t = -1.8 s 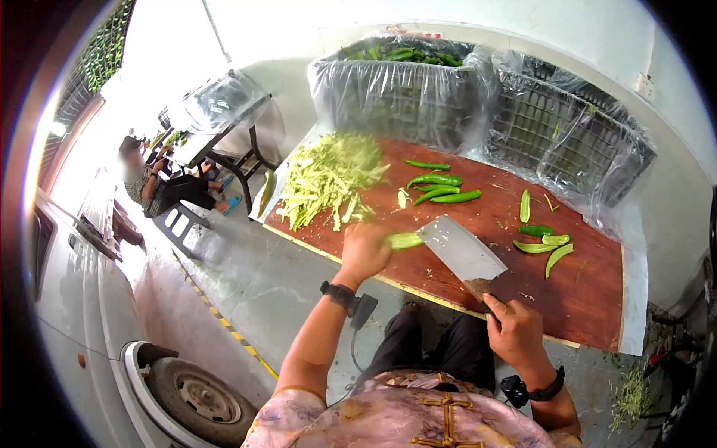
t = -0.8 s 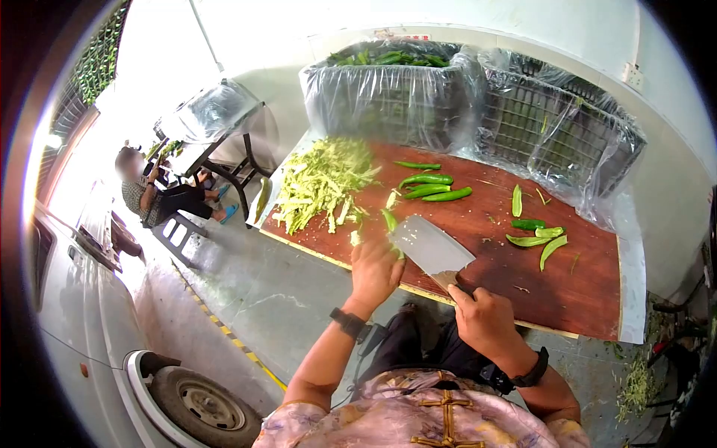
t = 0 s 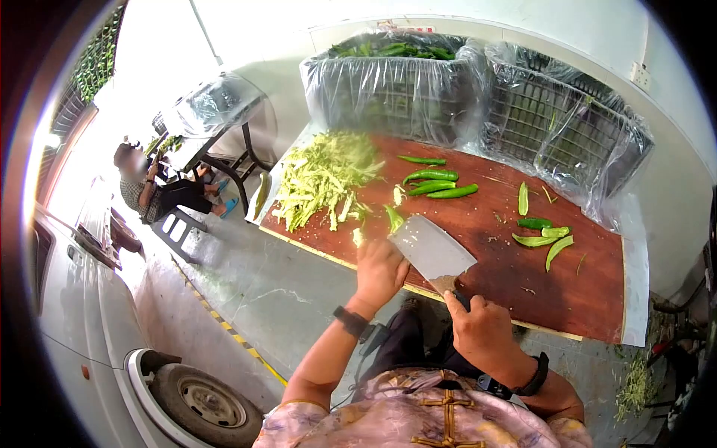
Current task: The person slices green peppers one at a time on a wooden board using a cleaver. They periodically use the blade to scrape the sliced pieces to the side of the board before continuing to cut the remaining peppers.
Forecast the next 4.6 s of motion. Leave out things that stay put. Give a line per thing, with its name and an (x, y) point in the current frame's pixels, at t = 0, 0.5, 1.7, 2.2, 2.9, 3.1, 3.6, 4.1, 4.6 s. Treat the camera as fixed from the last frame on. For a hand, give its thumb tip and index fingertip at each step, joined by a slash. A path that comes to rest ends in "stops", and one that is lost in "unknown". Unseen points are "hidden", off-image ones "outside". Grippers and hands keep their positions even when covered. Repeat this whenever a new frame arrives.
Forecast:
cleaver: (435, 252) (434, 253) (468, 242) (475, 246) (474, 246) (475, 244) (475, 242) (477, 243) (509, 220)
wide green pepper half: (395, 223) (392, 222) (398, 236) (403, 226) (494, 230) (494, 230) (494, 230) (494, 230) (509, 230)
slim green pepper: (431, 188) (431, 188) (431, 188) (431, 188) (431, 188) (431, 188) (431, 188) (440, 187) (412, 217)
left hand: (406, 259)/(401, 257) (404, 256)/(402, 255) (406, 256)/(403, 250) (411, 246)/(406, 244) (360, 240)/(360, 225) (348, 211)/(350, 199) (375, 191)/(375, 184) (434, 196)/(430, 189) (400, 229)/(399, 213)
right hand: (460, 318)/(449, 293) (456, 316)/(448, 294) (490, 304)/(489, 282) (493, 306)/(492, 283) (493, 304)/(493, 283) (493, 304)/(493, 283) (492, 305)/(494, 284) (492, 304)/(494, 284) (522, 286)/(524, 267)

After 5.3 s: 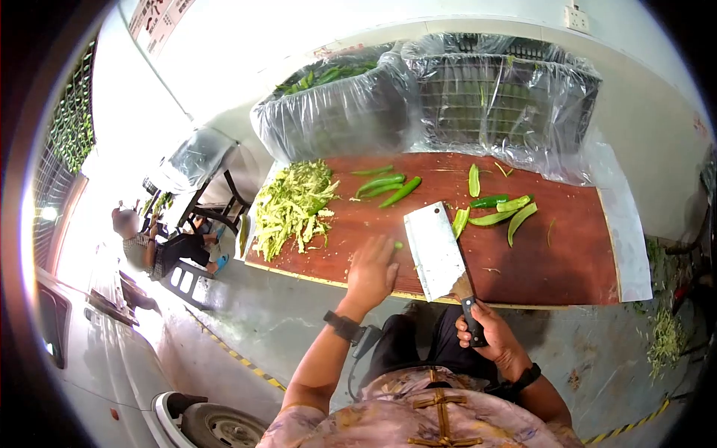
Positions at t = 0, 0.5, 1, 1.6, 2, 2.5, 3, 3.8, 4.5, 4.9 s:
cleaver: (436, 252) (431, 263) (430, 270) (424, 270) (408, 265) (401, 266) (389, 273) (382, 273) stops
slim green pepper: (393, 245) (397, 247) (397, 250) (391, 252) (387, 253) (382, 251) (381, 249) (373, 252) (321, 239) (324, 246)
left hand: (394, 263)/(392, 239) (392, 267)/(390, 240) (390, 267)/(391, 241) (390, 270)/(391, 242) (381, 270)/(376, 241) (379, 276)/(368, 248) (378, 275)/(369, 248) (371, 269)/(367, 246) (331, 245)/(323, 231) (328, 252)/(326, 227)
right hand: (471, 302)/(459, 298) (462, 309)/(448, 314) (455, 317)/(443, 322) (447, 319)/(437, 324) (433, 309)/(424, 316) (428, 309)/(418, 316) (418, 313)/(409, 320) (409, 312)/(403, 317) (414, 312)/(408, 317) (417, 314)/(410, 313)

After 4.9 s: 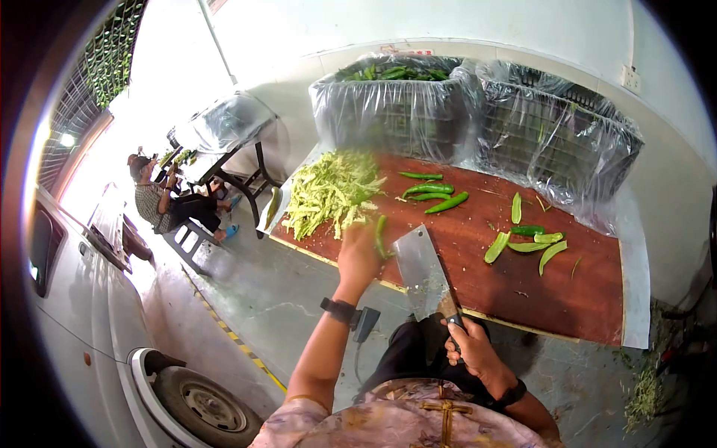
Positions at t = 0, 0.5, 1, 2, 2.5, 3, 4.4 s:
cleaver: (422, 272) (420, 269) (436, 260) (449, 272) (434, 262) (434, 241) (458, 266)
slim green pepper: (381, 236) (366, 236) (372, 244) (372, 244) (372, 244) (372, 244) (384, 246)
narrow green pepper half: hidden (386, 256) (402, 249) (417, 247) (406, 239) (409, 251) (425, 244)
left hand: (371, 244)/(376, 219) (378, 263)/(374, 251) (388, 265)/(386, 260) (410, 272)/(408, 266) (412, 271)/(410, 267) (405, 276)/(405, 264) (396, 273)/(397, 266)
right hand: (449, 322)/(440, 320) (457, 320)/(449, 323) (468, 312)/(461, 302) (471, 332)/(466, 312) (455, 316)/(448, 298) (455, 294)/(451, 272) (484, 325)/(480, 306)

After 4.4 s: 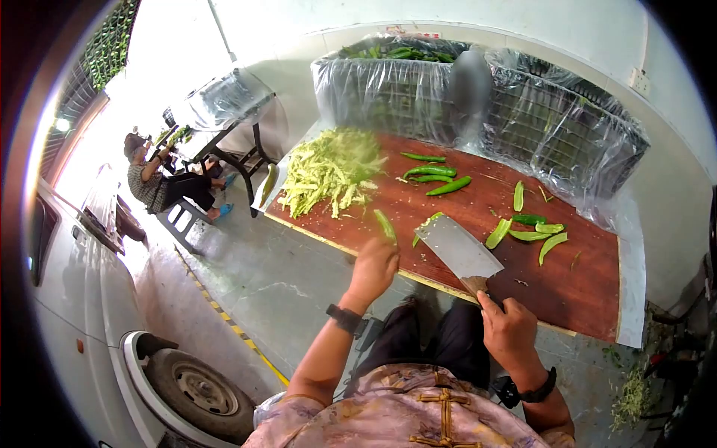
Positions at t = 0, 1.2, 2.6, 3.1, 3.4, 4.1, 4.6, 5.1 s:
cleaver: (460, 251) (429, 248) (393, 237) (413, 215) (435, 237) (434, 250) (428, 253) (424, 249)
slim green pepper: (385, 226) (375, 227) (360, 231) (375, 233) (379, 238) (380, 241) (379, 228) (375, 227)
left hand: (396, 255)/(397, 248) (392, 258)/(392, 250) (390, 260)/(389, 255) (384, 257)/(387, 247) (370, 233)/(372, 226) (375, 244)/(372, 243) (382, 249)/(381, 250) (383, 253)/(381, 248)
right hand: (485, 312)/(481, 293) (463, 309)/(448, 288) (431, 286)/(419, 268) (447, 269)/(441, 248) (470, 293)/(464, 271) (469, 306)/(464, 286) (461, 310)/(456, 288) (455, 306)/(448, 282)

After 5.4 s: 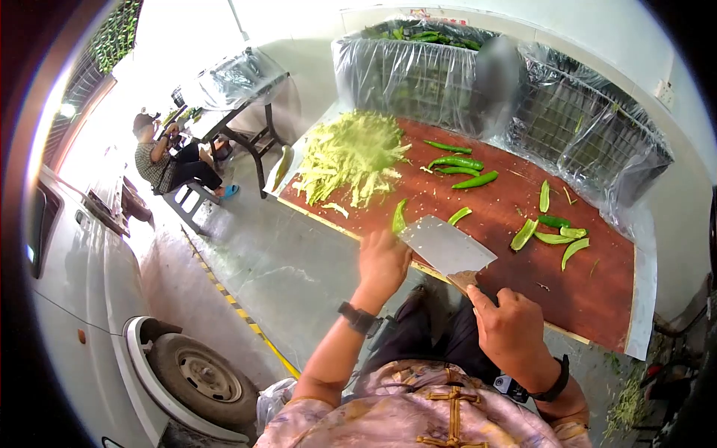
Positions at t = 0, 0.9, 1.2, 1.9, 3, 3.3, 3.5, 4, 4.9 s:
cleaver: (449, 248) (440, 242) (428, 230) (482, 212) (560, 215) (578, 218) (570, 218) (527, 229) (479, 267)
slim green pepper: (399, 220) (391, 217) (378, 213) (390, 223) (510, 198) (532, 193) stops
long green pepper: (476, 181) (476, 181) (476, 181) (476, 181) (476, 181) (487, 178) (471, 185) (425, 234) (427, 232)
narrow green pepper half: (458, 215) (458, 215) (458, 215) (458, 215) (492, 201) (517, 214) stops
left hand: (407, 249)/(404, 246) (410, 250)/(408, 244) (409, 249)/(406, 245) (413, 236)/(411, 221) (490, 211)/(493, 195) (503, 187)/(507, 162) (485, 190)/(479, 178) (433, 238)/(442, 225) (431, 255)/(440, 229)
right hand: (479, 308)/(473, 285) (463, 306)/(454, 279) (451, 293)/(440, 266) (503, 274)/(511, 252) (552, 292)/(558, 274) (557, 295)/(562, 278) (547, 296)/(555, 281) (536, 303)/(526, 290) (491, 325)/(481, 320)

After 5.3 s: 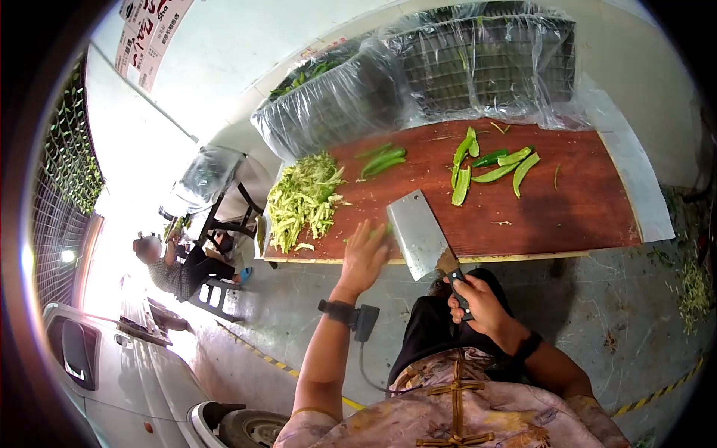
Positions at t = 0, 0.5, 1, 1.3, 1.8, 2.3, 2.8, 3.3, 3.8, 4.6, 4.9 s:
cleaver: (420, 236) (411, 239) (412, 245) (398, 237) (401, 235) (399, 246) (381, 242) (376, 238) (374, 230) (391, 247) (399, 234)
long green pepper: (384, 229) (382, 229) (380, 234) (380, 231) (383, 232) (386, 238) (385, 235) (386, 241) (352, 217) (357, 230) (352, 232)
right hand: (454, 277)/(444, 278) (445, 280)/(436, 281) (447, 289)/(438, 290) (426, 281)/(420, 281) (430, 278)/(424, 279) (437, 286)/(429, 287) (409, 283)/(405, 285) (405, 276)/(401, 278) (406, 265)/(404, 266) (448, 290)/(430, 266) (453, 279)/(436, 254)

